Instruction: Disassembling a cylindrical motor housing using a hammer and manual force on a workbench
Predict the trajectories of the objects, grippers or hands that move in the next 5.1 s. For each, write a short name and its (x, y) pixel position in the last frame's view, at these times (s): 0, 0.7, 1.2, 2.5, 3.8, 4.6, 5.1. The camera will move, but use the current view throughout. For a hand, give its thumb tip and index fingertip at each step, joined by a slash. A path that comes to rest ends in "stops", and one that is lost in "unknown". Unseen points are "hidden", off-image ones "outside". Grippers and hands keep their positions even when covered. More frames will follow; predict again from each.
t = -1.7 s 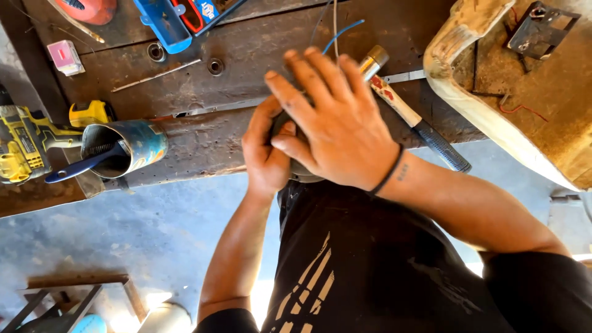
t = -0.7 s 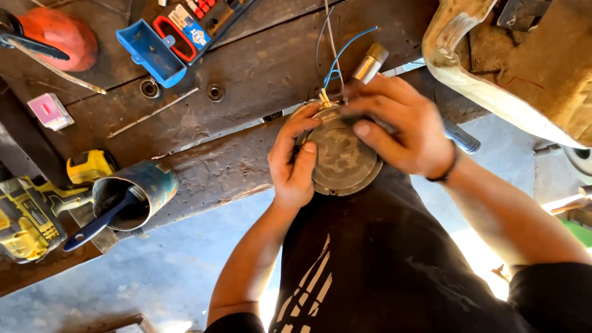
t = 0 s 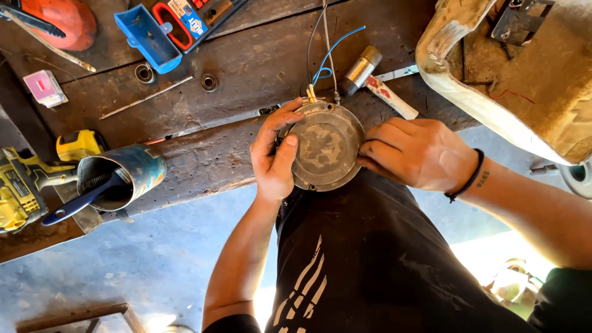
cream cylindrical motor housing with wires: (323, 146) (320, 148) (319, 147) (314, 147) (328, 146) (360, 108) (373, 107)
left hand: (291, 134)/(300, 119) (291, 135)/(299, 118) (290, 134)/(300, 118) (286, 135)/(295, 116) (300, 132)/(307, 110) (376, 145)/(377, 142) (381, 139)/(381, 141)
right hand: (361, 159)/(369, 152) (361, 162)/(372, 154) (359, 148)/(380, 153) (354, 159)/(375, 162) (390, 142)/(396, 144) (411, 142)/(407, 135) (445, 136)/(440, 134)

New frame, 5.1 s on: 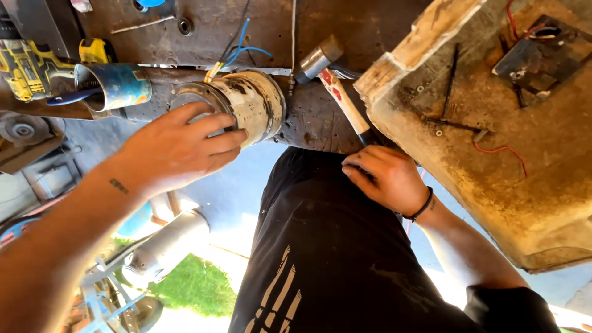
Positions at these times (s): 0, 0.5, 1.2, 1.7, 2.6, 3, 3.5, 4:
right hand: (344, 168)/(343, 163) (367, 178)/(364, 173) (321, 188)/(322, 182) (321, 184)/(323, 178) (324, 181)/(326, 173) (314, 183)/(315, 176) (328, 179)/(329, 172) (315, 181)/(315, 173)

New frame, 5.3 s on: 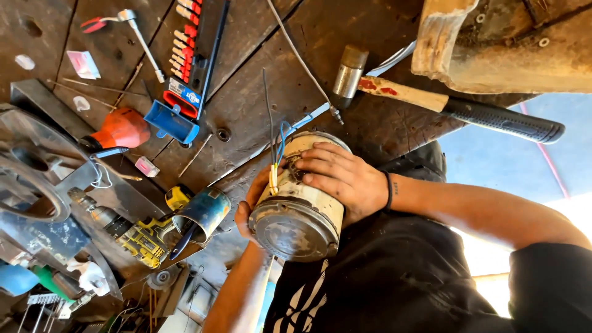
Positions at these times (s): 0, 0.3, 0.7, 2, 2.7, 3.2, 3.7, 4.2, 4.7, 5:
cream cylindrical motor housing with wires: (303, 196) (306, 194) (319, 193) (308, 204) (306, 201) (307, 203) (308, 197) (305, 195) (278, 207) (262, 217)
mallet with wooden handle and black grip: (435, 102) (435, 102) (435, 102) (400, 200) (404, 197) (407, 184) (420, 119) stops
left hand: (241, 205)/(278, 172) (248, 213)/(287, 177) (259, 211)/(289, 179) (259, 232)/(284, 197) (261, 232)/(282, 196) (261, 231)/(280, 196) (258, 226)/(276, 191) (244, 208)/(265, 183) (224, 213)/(248, 191) (221, 228)/(243, 199)
right hand: (331, 239)/(301, 179) (340, 230)/(307, 180) (349, 214)/(310, 193) (406, 216)/(394, 196) (407, 209)/(393, 189) (410, 198)/(393, 177) (370, 177)/(359, 147) (347, 229)/(299, 176) (308, 238)/(263, 189) (286, 244)/(246, 196)

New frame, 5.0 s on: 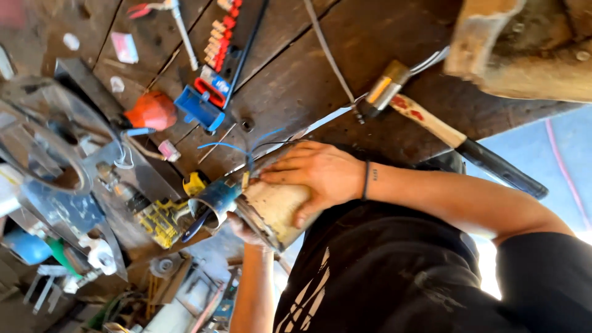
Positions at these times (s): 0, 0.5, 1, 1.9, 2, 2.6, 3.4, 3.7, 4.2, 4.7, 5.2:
cream cylindrical motor housing with wires: (276, 203) (285, 210) (290, 208) (289, 198) (289, 198) (296, 201) (301, 194) (294, 195) (308, 188) (310, 201) (308, 216)
mallet with wooden handle and black grip: (444, 131) (444, 131) (444, 131) (444, 131) (444, 131) (444, 131) (444, 131) (438, 114) (464, 132) (459, 197) (438, 201)
left hand: (234, 210)/(258, 186) (240, 225)/(263, 201) (248, 219)/(273, 196) (254, 214)/(283, 191) (254, 214)/(284, 191) (255, 216)/(287, 191) (235, 199)/(275, 166) (233, 190)/(285, 183) (250, 194)/(287, 184) (258, 215)/(295, 198) (257, 241)/(294, 221)
right hand: (297, 231)/(263, 180) (306, 183)/(302, 173) (314, 176)/(315, 179) (304, 166)/(307, 170) (304, 167)/(308, 170) (316, 162)/(320, 164) (346, 148)/(347, 129) (387, 140)/(399, 113) (438, 160)/(458, 144) (436, 217)/(430, 205) (418, 228)/(411, 203)

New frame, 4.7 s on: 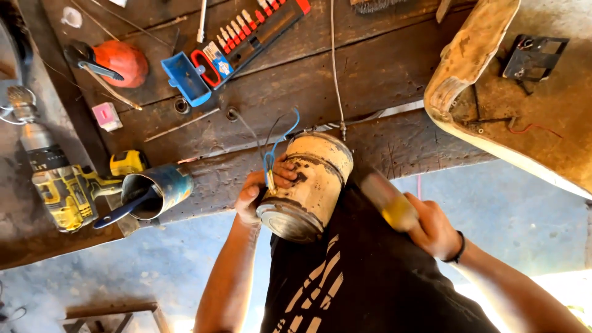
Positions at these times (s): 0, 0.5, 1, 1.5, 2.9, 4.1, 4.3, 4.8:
cream cylindrical motor housing with wires: (307, 187) (308, 198) (306, 201) (303, 199) (296, 193) (283, 186) (277, 193) (291, 183)
mallet with wooden handle and black grip: (405, 213) (396, 212) (391, 205) (379, 184) (400, 187) (413, 148) stops
left hand: (252, 191)/(290, 184) (250, 214)/(289, 203) (252, 219)/(286, 206) (257, 219)/(291, 207) (255, 215)/(283, 206) (222, 209)/(248, 203) (212, 214)/(240, 206) (239, 187)/(262, 173)
right hand: (404, 216)/(396, 209) (394, 221)/(385, 204) (393, 215)/(386, 202) (379, 197)/(380, 190) (397, 187)/(393, 190) (306, 151)/(305, 159) (297, 157)/(302, 166) (320, 162)/(332, 174)

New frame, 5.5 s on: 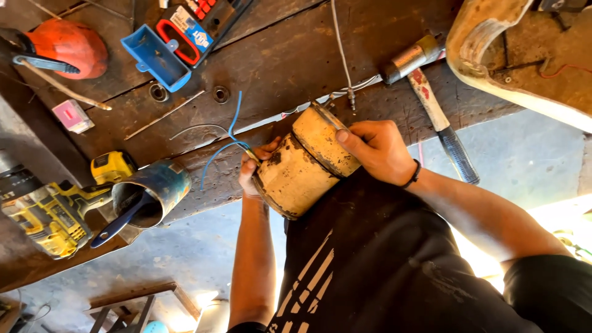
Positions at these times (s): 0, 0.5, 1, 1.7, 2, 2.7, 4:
cream cylindrical motor housing with wires: (305, 162) (306, 162) (308, 160) (297, 159) (293, 158) (290, 156) (287, 162)
left hand: (253, 162)/(270, 155) (251, 161)/(267, 157) (249, 160)/(270, 149) (239, 168)/(253, 146) (236, 172)/(249, 150) (265, 205)/(262, 203) (265, 206)/(260, 205)
right hand: (343, 134)/(356, 151) (345, 135)/(359, 151) (342, 133)/(364, 149) (332, 140)/(354, 154) (330, 138)/(354, 152) (324, 133)/(349, 145) (315, 133)/(341, 140)

